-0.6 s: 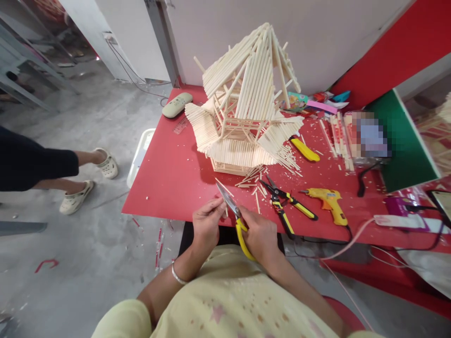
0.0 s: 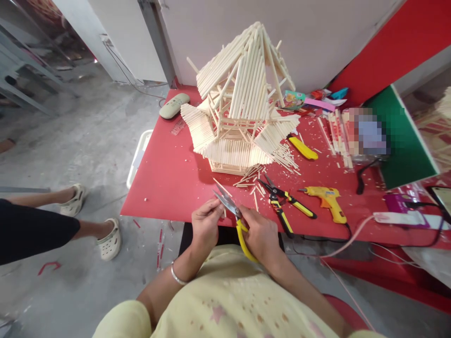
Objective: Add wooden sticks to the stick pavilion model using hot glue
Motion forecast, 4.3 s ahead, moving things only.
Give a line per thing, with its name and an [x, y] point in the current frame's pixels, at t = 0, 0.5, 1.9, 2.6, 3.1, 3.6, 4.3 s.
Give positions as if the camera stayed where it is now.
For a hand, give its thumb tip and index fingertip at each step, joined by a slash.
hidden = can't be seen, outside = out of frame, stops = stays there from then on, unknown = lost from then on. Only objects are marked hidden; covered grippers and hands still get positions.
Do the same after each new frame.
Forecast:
yellow-handled scissors: [237, 218] [238, 218] [226, 195] [229, 201] stops
yellow hot glue gun: [328, 198] [328, 198] [328, 198] [327, 196] [389, 174] [423, 83] [382, 42]
short trimmed wooden stick: [223, 207] [223, 207] [224, 191] [246, 157] [225, 104] [229, 97] [232, 88]
left hand: [226, 205]/[224, 203] [227, 204]/[224, 199] [227, 198]/[223, 193] [255, 173]/[245, 166] [236, 116]/[226, 122] [236, 109]/[226, 117] [235, 102]/[224, 115]
right hand: [243, 221]/[238, 207] [242, 220]/[238, 206] [234, 212]/[231, 207] [332, 206]/[336, 199] [375, 189]/[371, 181] [357, 124]/[386, 122] [331, 82]/[377, 70]

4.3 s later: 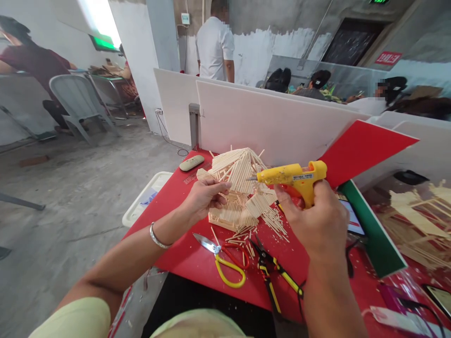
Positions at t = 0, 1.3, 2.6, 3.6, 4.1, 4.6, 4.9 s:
yellow hot glue gun: [296, 179] [276, 159] [271, 162] [272, 163] [272, 163] [271, 163] [265, 167]
left hand: [232, 184]/[225, 187] [231, 183]/[227, 188] [223, 187]/[223, 190] [225, 192]/[227, 194] [226, 192]/[226, 195] [225, 191]/[223, 193] [225, 189]/[223, 191]
right hand: [277, 190]/[300, 188] [272, 172]/[289, 160] [272, 174]/[284, 167] [273, 177]/[283, 172] [273, 177]/[284, 172] [271, 177]/[283, 171] [268, 180]/[278, 173]

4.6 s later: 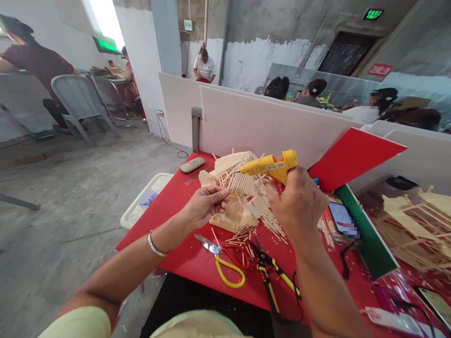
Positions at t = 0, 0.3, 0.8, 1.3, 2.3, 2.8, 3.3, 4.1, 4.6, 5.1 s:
yellow hot glue gun: [273, 166] [267, 169] [263, 171] [271, 169] [270, 166] stops
right hand: [273, 179]/[284, 174] [270, 181]/[279, 176] [270, 183]/[274, 176] [277, 181]/[284, 174] [277, 179]/[282, 170] [277, 179]/[280, 170] [277, 180]/[279, 171] [277, 180]/[280, 171] [278, 179]/[282, 171] [277, 178]/[281, 167]

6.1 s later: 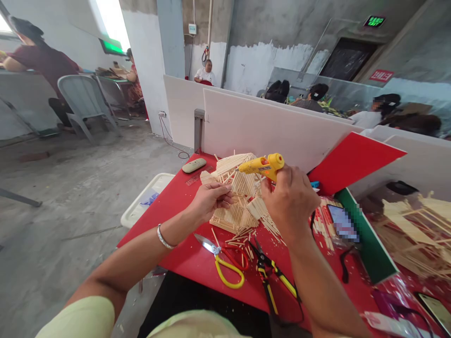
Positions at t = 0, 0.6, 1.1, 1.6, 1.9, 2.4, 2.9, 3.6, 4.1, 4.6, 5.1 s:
yellow hot glue gun: [266, 166] [279, 169] [280, 173] [335, 267] [317, 276] [322, 280] stops
short trimmed wooden stick: [234, 179] [233, 179] [228, 186] [246, 233] [268, 255] [269, 259] [264, 254] [264, 252] [256, 245] [259, 254] [262, 253]
short wooden stick: hidden hidden hidden hidden hidden hidden [285, 232] [277, 246] [261, 247] stops
left hand: [233, 187]/[231, 191] [231, 186]/[230, 190] [225, 189]/[227, 190] [246, 235]/[246, 237] [270, 258]/[266, 257] [272, 261]/[267, 259] [267, 255]/[263, 255] [268, 254]/[264, 251] [258, 245]/[255, 247] [261, 254]/[259, 256] [264, 256]/[260, 262]
right hand: [272, 177]/[278, 169] [281, 181]/[290, 176] [274, 184]/[283, 184] [325, 272]/[335, 285] [318, 281]/[326, 293] [300, 243]/[297, 243] [289, 235]/[286, 234] [280, 253]/[275, 251] [268, 258]/[262, 250] stops

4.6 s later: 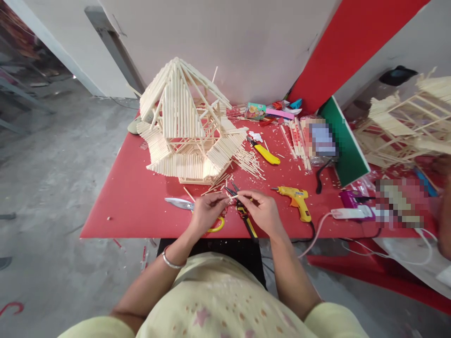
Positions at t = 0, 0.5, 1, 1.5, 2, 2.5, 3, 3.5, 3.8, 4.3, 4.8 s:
short trimmed wooden stick: [230, 199] [232, 198] [232, 198] [201, 194] [145, 148] [140, 126] [144, 116] stops
short wooden stick: [232, 192] [230, 192] [229, 193] [222, 212] [245, 176] hidden hidden hidden hidden hidden hidden
left hand: [230, 200]/[231, 201] [233, 201]/[232, 206] [231, 201]/[232, 207] [200, 201]/[204, 208] [143, 155]/[159, 161] [143, 129]/[153, 146] [143, 123]/[154, 140] [145, 122]/[154, 137] [142, 122]/[152, 137] [148, 127]/[153, 135] [147, 124]/[153, 136]
right hand: [242, 197]/[238, 195] [240, 199]/[235, 197] [240, 196]/[237, 195] [229, 209]/[226, 214] [244, 178]/[248, 165] [174, 148]/[149, 126] [168, 138]/[143, 112] [168, 136]/[146, 107] stops

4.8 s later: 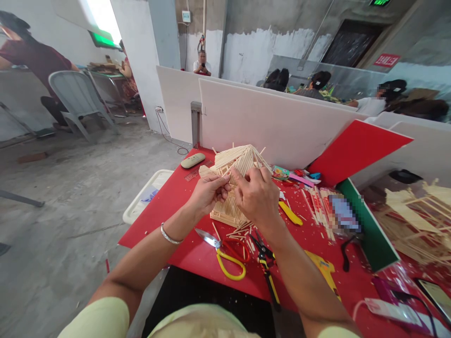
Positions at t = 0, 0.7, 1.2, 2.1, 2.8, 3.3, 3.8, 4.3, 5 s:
short trimmed wooden stick: [232, 172] [229, 173] [246, 242] [244, 246] [258, 236] [258, 243] [247, 246] [240, 256] [241, 251]
yellow utility knife: [290, 213] [290, 213] [290, 213] [290, 213] [301, 220] [278, 251] [270, 254] [267, 263] [267, 261]
left hand: [232, 177]/[229, 183] [229, 178]/[227, 185] [243, 247]/[242, 252] [244, 252]/[244, 247] [261, 240]/[259, 238] [262, 243]/[259, 243] [250, 248]/[249, 246] [243, 258]/[243, 258] [245, 253]/[245, 249]
right hand: [240, 184]/[233, 167] [248, 199]/[240, 180] [276, 273]/[273, 259] [268, 248]/[263, 237] [301, 226]/[299, 216] [282, 261]/[279, 241] [275, 263]/[272, 243] [271, 273]/[268, 252] [272, 273]/[269, 250]

